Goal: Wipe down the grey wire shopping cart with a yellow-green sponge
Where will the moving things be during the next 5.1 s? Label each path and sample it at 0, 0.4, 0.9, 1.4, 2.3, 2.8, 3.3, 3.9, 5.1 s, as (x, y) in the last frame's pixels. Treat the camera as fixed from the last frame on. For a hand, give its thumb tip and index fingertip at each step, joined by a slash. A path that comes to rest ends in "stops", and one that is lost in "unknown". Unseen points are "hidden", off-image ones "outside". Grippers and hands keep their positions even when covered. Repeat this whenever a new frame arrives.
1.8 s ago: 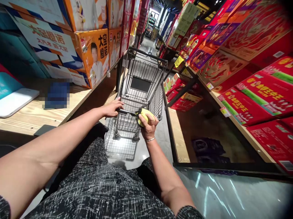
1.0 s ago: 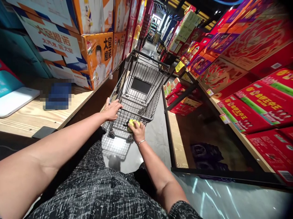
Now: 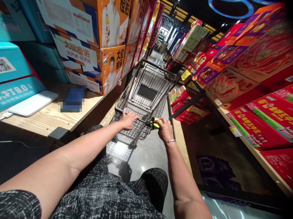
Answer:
grey wire shopping cart: (142, 103) (143, 104) (144, 108) (150, 115) (167, 124) (170, 127) (171, 128) (170, 126) (161, 126)
yellow-green sponge: (157, 123) (155, 125) (156, 134) (150, 140) (138, 141) (130, 149) (149, 143) (149, 138) (165, 134)
left hand: (131, 125)/(139, 120) (133, 127)/(141, 121) (132, 134)/(141, 129) (128, 127)/(134, 126) (138, 122)/(135, 120) (136, 120)/(137, 118) (140, 136)/(141, 133) (131, 125)/(131, 126) (126, 124)/(132, 115)
right hand: (161, 126)/(154, 122) (157, 130)/(151, 123) (157, 137)/(155, 135) (154, 144)/(146, 134) (132, 145)/(129, 142) (126, 156)/(122, 153) (145, 146)/(141, 142) (148, 139)/(144, 135) (165, 135)/(163, 129)

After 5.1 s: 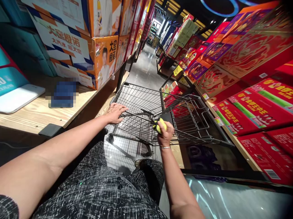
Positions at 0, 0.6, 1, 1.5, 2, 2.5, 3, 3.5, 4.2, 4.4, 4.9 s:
grey wire shopping cart: (156, 119) (154, 117) (154, 114) (152, 114) (153, 115) (154, 116) (153, 114) stops
yellow-green sponge: (160, 126) (125, 130) (156, 116) (126, 127) (150, 115) (127, 105) (172, 132) (134, 116) (157, 127) (151, 131) (157, 136)
left hand: (121, 118)/(128, 110) (116, 113)/(124, 108) (118, 110)/(124, 101) (119, 112)/(126, 103) (118, 107)/(122, 98) (117, 110)/(122, 100) (120, 106)/(124, 98) (125, 111)/(132, 104) stops
right hand: (160, 127)/(157, 122) (122, 134)/(120, 134) (156, 119)/(153, 112) (124, 131)/(122, 132) (151, 119)/(147, 112) (127, 108)/(122, 103) (172, 136)/(167, 128) (131, 123)/(127, 119) (155, 130)/(151, 124) (149, 136)/(145, 132) (155, 138)/(152, 134)

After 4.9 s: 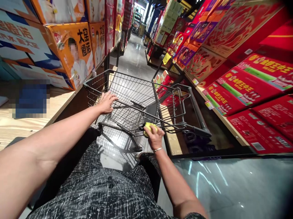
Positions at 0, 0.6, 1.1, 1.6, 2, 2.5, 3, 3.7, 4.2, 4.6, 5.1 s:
grey wire shopping cart: (142, 108) (142, 107) (143, 107) (143, 106) (143, 107) (142, 108) (140, 106) (138, 102) (134, 102) stops
yellow-green sponge: (150, 129) (141, 133) (171, 122) (143, 112) (198, 124) (194, 127) (169, 123) (156, 109) (142, 103) (152, 107) (164, 113)
left hand: (111, 108)/(118, 100) (112, 108)/(117, 99) (130, 117)/(138, 106) (128, 116)/(135, 107) (129, 117)/(137, 107) (130, 117)/(139, 105) (136, 114)/(144, 106) (135, 113)/(138, 104) (132, 115)/(135, 107) (127, 115)/(131, 108) (129, 115)/(132, 108)
right hand: (148, 132)/(144, 128) (141, 139)/(137, 134) (170, 129)/(168, 118) (144, 115)/(140, 108) (196, 131)/(194, 120) (199, 133)/(195, 122) (173, 130)/(164, 118) (160, 114)/(150, 107) (146, 110)/(142, 108) unknown

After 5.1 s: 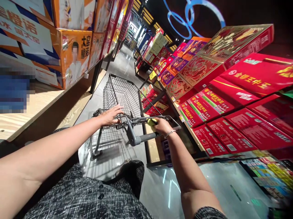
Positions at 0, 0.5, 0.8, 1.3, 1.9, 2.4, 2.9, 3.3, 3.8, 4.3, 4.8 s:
grey wire shopping cart: (126, 109) (126, 112) (126, 112) (127, 112) (129, 114) (132, 111) (131, 109) (127, 108) (126, 109) (131, 109) (133, 110)
yellow-green sponge: (152, 122) (126, 141) (148, 141) (146, 138) (173, 134) (116, 128) (165, 139) (164, 124) (156, 120) (146, 118) (133, 116)
left hand: (120, 121)/(123, 115) (118, 121)/(122, 114) (118, 121)/(122, 113) (138, 138)/(137, 131) (109, 132)/(113, 130) (100, 111)/(103, 110) (88, 91)/(87, 83) (138, 129)/(143, 118) (136, 131)/(140, 120) (125, 111)/(124, 108) (118, 111)/(115, 106)
right hand: (154, 127)/(151, 123) (133, 142)/(122, 144) (147, 146)/(143, 146) (147, 143)/(145, 132) (172, 139)/(172, 131) (112, 135)/(107, 129) (163, 142)/(160, 135) (164, 128)/(163, 122) (157, 122)/(155, 119) unknown

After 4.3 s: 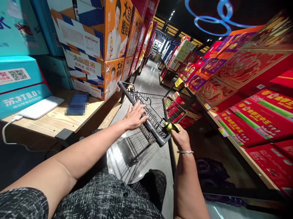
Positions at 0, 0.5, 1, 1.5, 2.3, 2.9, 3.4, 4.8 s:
grey wire shopping cart: (153, 116) (155, 116) (159, 119) (158, 121) (153, 124) (149, 125) (151, 125) (152, 125)
yellow-green sponge: (169, 126) (154, 122) (152, 125) (141, 116) (147, 117) (138, 111) (141, 109) (153, 93)
left hand: (147, 117)/(146, 114) (140, 117)/(139, 112) (126, 100)/(129, 102) (135, 110)/(136, 108) (133, 99)/(130, 89) (130, 99)/(128, 90) (92, 104)/(85, 89) (134, 100)/(129, 86)

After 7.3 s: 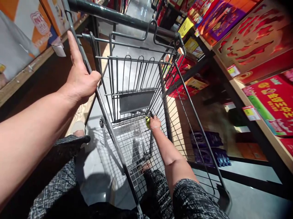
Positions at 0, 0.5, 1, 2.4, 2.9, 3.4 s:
yellow-green sponge: (149, 121) (148, 118) (116, 132) (144, 136) (128, 128) (137, 147)
right hand: (151, 120)/(151, 119) (148, 123)/(148, 116) (116, 133)/(115, 125) (145, 142)/(141, 137) (127, 129)/(126, 115) (141, 155)/(135, 148)

